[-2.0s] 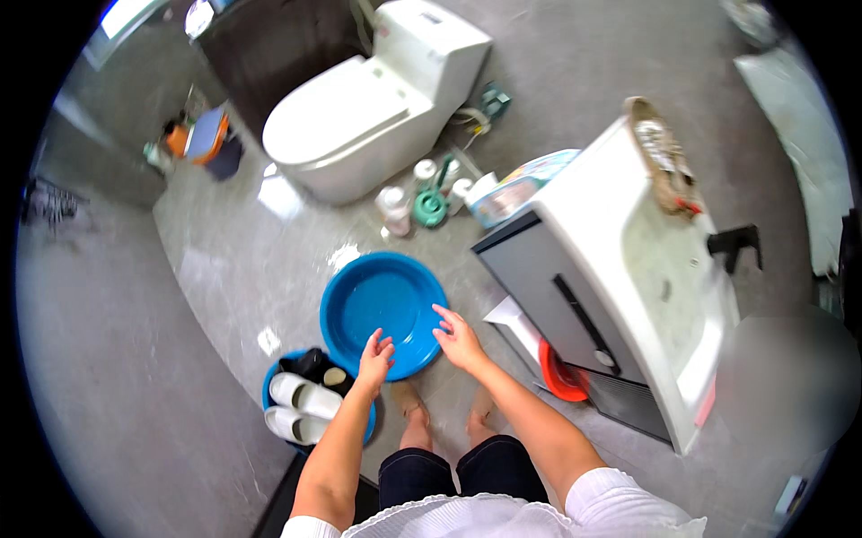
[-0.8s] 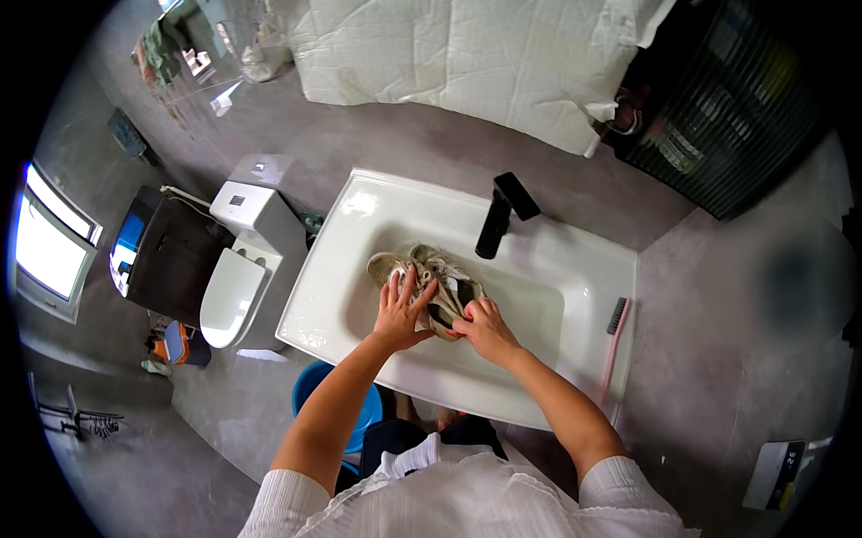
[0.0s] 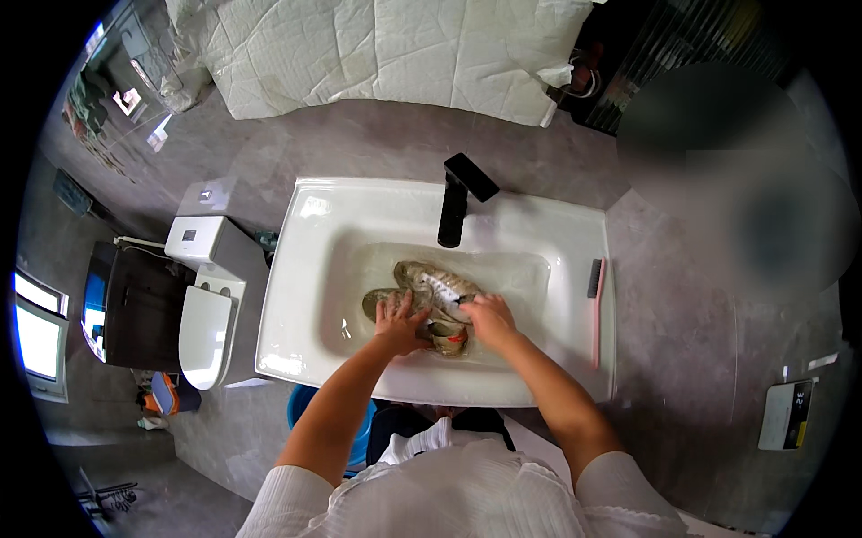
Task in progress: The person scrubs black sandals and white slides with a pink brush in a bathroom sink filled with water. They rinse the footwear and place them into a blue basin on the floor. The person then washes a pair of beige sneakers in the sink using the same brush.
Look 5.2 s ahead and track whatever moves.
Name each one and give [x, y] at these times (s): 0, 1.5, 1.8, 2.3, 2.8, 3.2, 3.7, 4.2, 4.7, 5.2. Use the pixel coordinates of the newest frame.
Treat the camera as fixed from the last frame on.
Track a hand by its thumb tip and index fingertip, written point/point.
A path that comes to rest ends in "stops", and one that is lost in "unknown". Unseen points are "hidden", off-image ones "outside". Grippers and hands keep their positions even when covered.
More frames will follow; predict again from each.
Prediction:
beige sneaker: [439, 286] [444, 303] [446, 318] [442, 321] [443, 317] [435, 320] [431, 322] [435, 324] stops
pink scrub brush: [597, 309] [451, 312] [448, 308] [444, 317] [465, 324] [457, 327] [457, 316] [460, 301] [462, 293] [457, 290]
left hand: [431, 345]/[427, 309] [432, 319]/[429, 301] [433, 330]/[436, 314] [431, 328]/[428, 308] [431, 326]/[425, 304] [442, 315]/[432, 314] [425, 323]/[418, 314] stops
right hand: [477, 317]/[463, 307] [463, 328]/[451, 303] [454, 323]/[439, 305] [454, 330]/[441, 312] [470, 332]/[461, 311] [450, 319]/[447, 301] [468, 334]/[457, 312] [466, 319]/[459, 298] [463, 310]/[456, 288] [457, 308]/[450, 287]

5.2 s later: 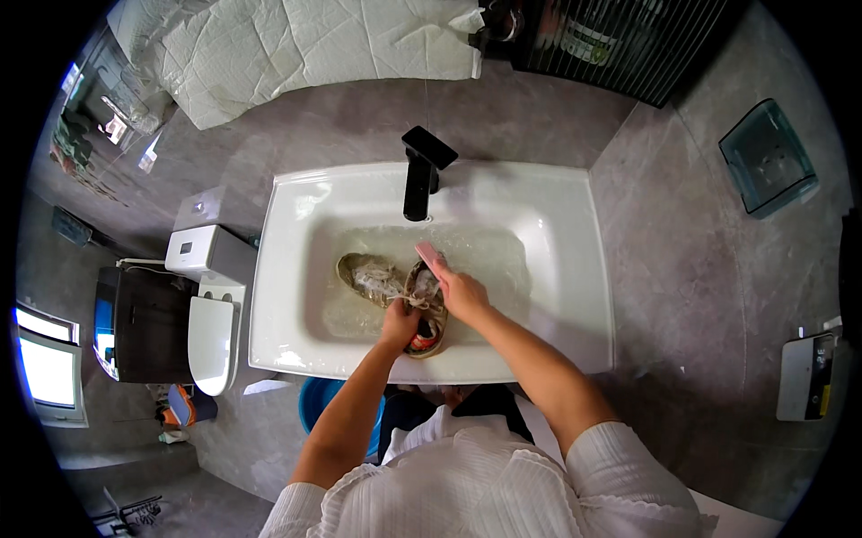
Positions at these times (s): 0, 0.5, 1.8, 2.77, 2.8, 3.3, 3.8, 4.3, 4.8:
beige sneaker: [426, 305] [407, 275] [399, 279] [399, 278] [401, 278] [402, 278] [400, 279] [404, 287] [423, 269]
pink scrub brush: [436, 266] [476, 303] [433, 279] [409, 310] [408, 309] [419, 319] [433, 317] [421, 301] [474, 290]
left hand: [417, 308]/[413, 303] [417, 291]/[420, 283] [421, 318]/[416, 294] [404, 312]/[410, 300] [404, 313]/[411, 301] [406, 312]/[412, 296] [386, 288]/[420, 288] [385, 289]/[419, 293] [424, 301]/[412, 276]
right hand: [441, 286]/[432, 265] [445, 304]/[454, 277] [443, 297]/[435, 273] [427, 326]/[412, 301] [422, 325]/[407, 301] [430, 335]/[417, 311] [422, 308]/[416, 295] [438, 313]/[427, 296] [478, 302]/[477, 281]

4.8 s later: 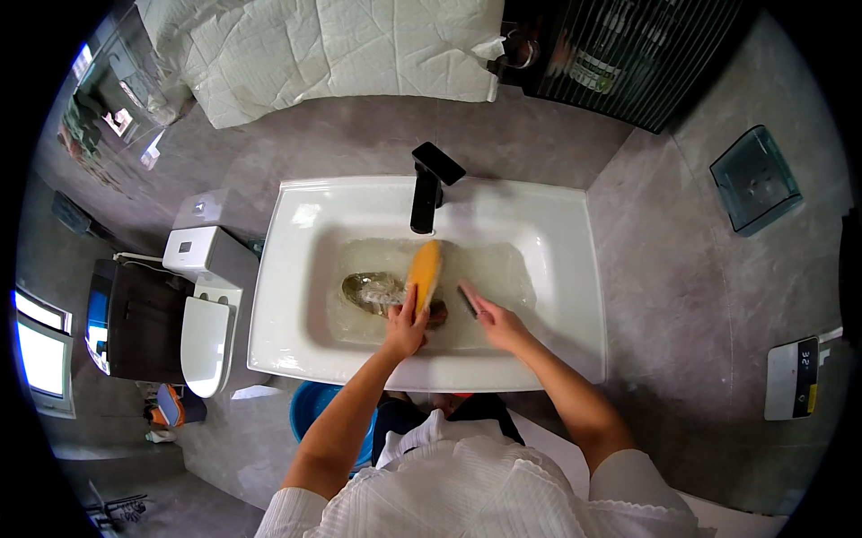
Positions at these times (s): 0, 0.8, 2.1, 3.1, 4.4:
beige sneaker: [426, 280] [448, 297] [463, 289] stops
beige sneaker: [376, 293] [376, 293] [381, 303] [388, 310] [374, 303]
pink scrub brush: [473, 303] [475, 306] [390, 293] [397, 283] [412, 309]
left hand: [424, 311]/[414, 287] [448, 308]/[451, 303] [398, 315]/[392, 302] [397, 312]/[392, 300] [388, 314]/[374, 303]
right hand: [476, 315]/[476, 295] [449, 315]/[485, 276] [417, 314]/[399, 301] [416, 303]/[403, 291] [436, 334]/[423, 316]

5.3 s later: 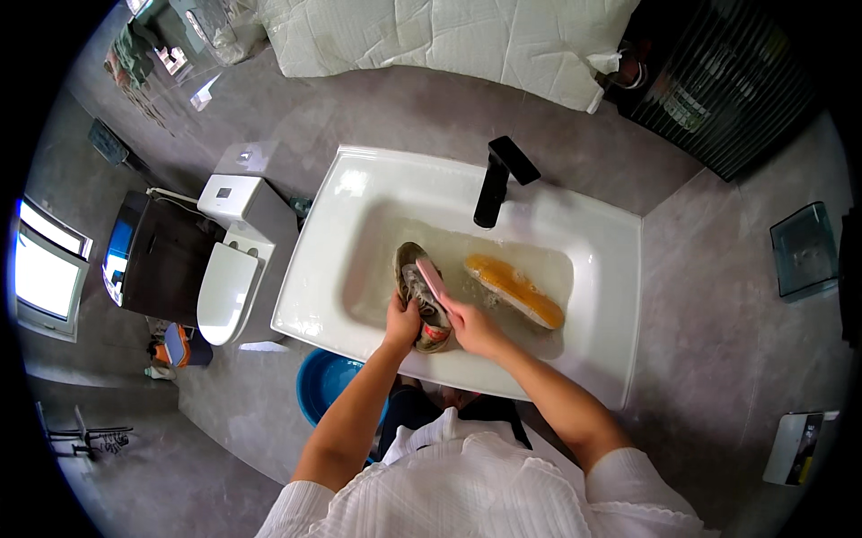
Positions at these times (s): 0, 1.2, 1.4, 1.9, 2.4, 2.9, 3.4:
beige sneaker: [422, 296] [423, 289] [430, 289] [432, 298] [430, 313] [433, 304] [434, 302]
pink scrub brush: [436, 285] [449, 298] [456, 271] [454, 272] [441, 276] [443, 293] [454, 297]
left hand: [417, 298]/[414, 284] [430, 297]/[407, 274] [426, 297]/[405, 274] [436, 305]/[420, 280] stops
right hand: [453, 313]/[444, 293] [466, 323]/[458, 303] [456, 292]/[450, 274] [462, 295]/[456, 274] [454, 307]/[443, 284] [464, 324]/[452, 300] [472, 330]/[463, 305]

